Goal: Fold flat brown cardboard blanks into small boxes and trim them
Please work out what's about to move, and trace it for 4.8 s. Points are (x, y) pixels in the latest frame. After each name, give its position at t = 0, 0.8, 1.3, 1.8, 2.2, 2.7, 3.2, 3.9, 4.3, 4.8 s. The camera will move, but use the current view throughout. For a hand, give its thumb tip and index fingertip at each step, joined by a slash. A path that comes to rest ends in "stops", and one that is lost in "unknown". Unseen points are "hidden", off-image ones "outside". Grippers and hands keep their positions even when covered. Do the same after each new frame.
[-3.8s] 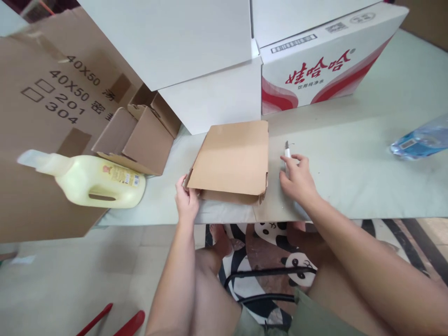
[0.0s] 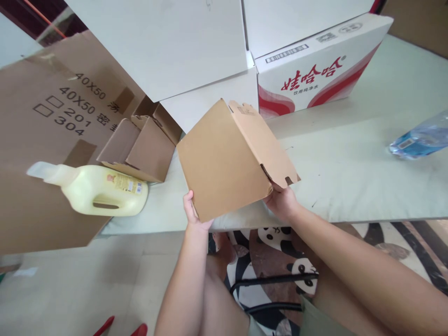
left hand: (192, 190)/(202, 183) (197, 187)/(208, 185) (199, 186)/(211, 186) (200, 187)/(212, 185) (201, 187)/(212, 185) (200, 187)/(211, 185) (199, 187)/(211, 184) (201, 186)/(211, 184) (191, 189)/(201, 184) (199, 190)/(206, 188)
right hand: (266, 178)/(264, 170) (260, 184)/(256, 178) (259, 185)/(258, 186) (256, 188)/(257, 193) (255, 188)/(256, 194) (255, 188)/(256, 197) stops

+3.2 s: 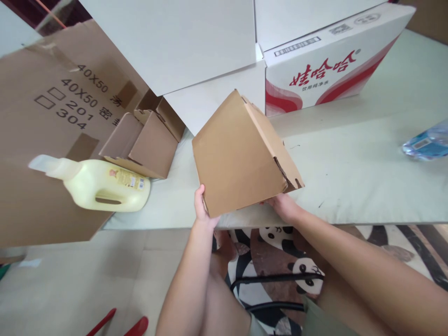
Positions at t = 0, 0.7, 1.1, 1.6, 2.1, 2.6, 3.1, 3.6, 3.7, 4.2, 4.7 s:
brown cardboard box: (242, 154) (242, 152) (232, 153) (236, 157) (230, 160) (229, 165) (237, 158) (229, 155) (231, 154) stops
left hand: (203, 183)/(215, 182) (205, 183)/(215, 181) (195, 185)/(204, 180) (203, 187)/(210, 185) (194, 188)/(204, 183) (180, 184)/(198, 177) (216, 184)/(207, 175) (206, 182)/(195, 174) (208, 182)/(195, 174) (209, 182)/(191, 171) (207, 181)/(193, 171)

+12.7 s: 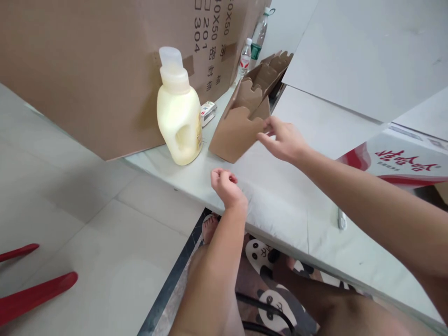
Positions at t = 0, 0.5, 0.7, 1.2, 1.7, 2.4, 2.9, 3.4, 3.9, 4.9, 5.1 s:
brown cardboard box: (239, 126) (333, 198) (341, 204) (350, 206) (351, 209) (347, 207) (337, 205) (340, 204) (330, 208) (300, 169) (301, 164)
white utility knife: (341, 219) (341, 219) (341, 219) (341, 219) (341, 219) (341, 219) (341, 219) (341, 219) (341, 219) (341, 219) (346, 205)
left hand: (229, 174)/(225, 176) (273, 166)/(275, 157) (287, 169)/(284, 160) (319, 181)/(315, 172) (326, 190)/(316, 189) (328, 187)/(315, 195) (321, 178)/(306, 171) (317, 180)/(305, 155) (305, 174)/(300, 170) (291, 178)/(289, 175) (296, 179)/(289, 170)
right hand: (259, 137)/(261, 130) (389, 212)/(384, 192) (397, 202)/(375, 193) (377, 208)/(364, 201) (375, 211)/(370, 202) (374, 221)/(370, 197) (376, 220)/(370, 201) (414, 233)/(372, 210) (401, 224)/(372, 205) (386, 222)/(368, 201) (345, 211)/(349, 203)

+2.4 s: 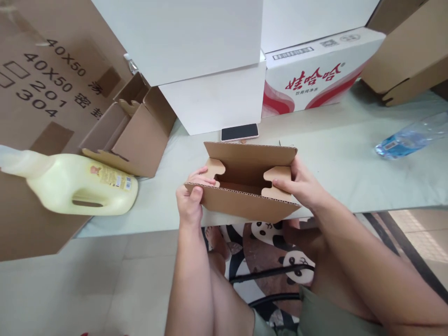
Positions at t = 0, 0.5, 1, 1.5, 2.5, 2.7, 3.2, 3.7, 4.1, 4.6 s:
brown cardboard box: (244, 182) (237, 182) (234, 182) (233, 188) (211, 160) (204, 157) (213, 163) (215, 166) (208, 158) (226, 153)
white utility knife: (284, 158) (284, 158) (284, 158) (284, 158) (284, 158) (285, 158) (277, 147) (280, 148) (265, 161) hidden
left hand: (197, 186)/(213, 188) (206, 171)/(202, 167) (210, 172)/(190, 155) (201, 171)/(201, 168) (193, 183)/(207, 172) (193, 183)/(199, 171) (201, 184)/(207, 172) (206, 184)/(210, 175) (205, 179)/(210, 171) (207, 173)/(215, 169)
right hand: (272, 179)/(272, 153) (276, 177)/(271, 158) (291, 179)/(268, 169) (288, 171)/(270, 163) (274, 178)/(260, 164) (279, 168)/(284, 156) (296, 156)/(283, 154) (299, 153)/(276, 157) (281, 166)/(262, 168) (274, 175)/(269, 154)

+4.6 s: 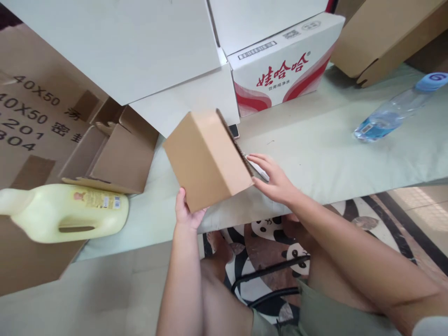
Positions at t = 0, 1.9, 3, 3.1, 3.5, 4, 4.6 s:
brown cardboard box: (207, 161) (207, 196) (218, 193) (205, 175) (211, 175) (203, 167) outside
left hand: (183, 187)/(195, 180) (162, 194)/(168, 197) unknown
right hand: (249, 179)/(243, 159) (258, 163)/(258, 166) (274, 147)/(262, 160) (274, 148)/(257, 156) (251, 162)/(258, 148) (254, 162)/(255, 156) unknown

